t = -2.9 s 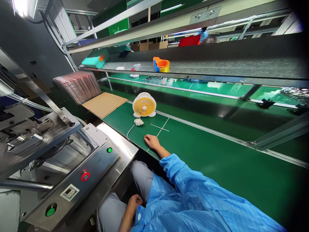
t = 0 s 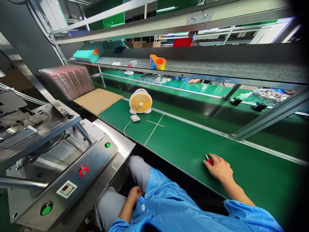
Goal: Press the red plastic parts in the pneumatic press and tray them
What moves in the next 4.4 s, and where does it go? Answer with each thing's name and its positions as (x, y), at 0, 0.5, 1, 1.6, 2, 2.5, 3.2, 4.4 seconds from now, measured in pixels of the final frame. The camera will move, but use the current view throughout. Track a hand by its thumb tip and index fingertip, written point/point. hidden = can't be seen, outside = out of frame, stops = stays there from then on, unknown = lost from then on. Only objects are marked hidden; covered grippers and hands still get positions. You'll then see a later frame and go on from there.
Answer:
red plastic part with metal pin: (211, 162) (172, 145) (138, 159) (132, 156) (59, 149) (16, 135) (21, 133) (21, 133)
left hand: (141, 195)/(142, 195) (140, 193)/(140, 194) (132, 170)/(132, 166) (132, 163)/(133, 157) (62, 158)/(59, 150) (11, 140)/(16, 135) outside outside/(40, 221)
right hand: (206, 157)/(208, 154) (171, 144)/(171, 143) (139, 152)/(134, 151) (137, 150)/(130, 149) (140, 148)/(137, 148) (140, 149)/(138, 149) (140, 149)/(137, 149) (118, 143)/(118, 142)

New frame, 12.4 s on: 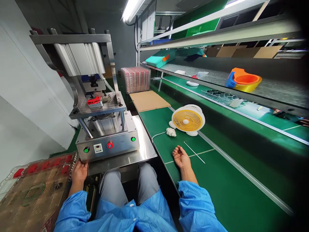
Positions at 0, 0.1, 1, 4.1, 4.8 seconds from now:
left hand: (81, 161)/(80, 161) (81, 163)/(80, 163) (101, 105)/(99, 101) (92, 161)/(96, 159) (137, 198)/(137, 193)

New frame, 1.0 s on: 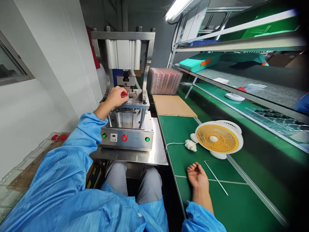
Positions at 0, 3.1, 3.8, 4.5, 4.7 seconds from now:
left hand: (127, 98)/(126, 94) (107, 146)/(110, 145) (137, 195)/(137, 190) stops

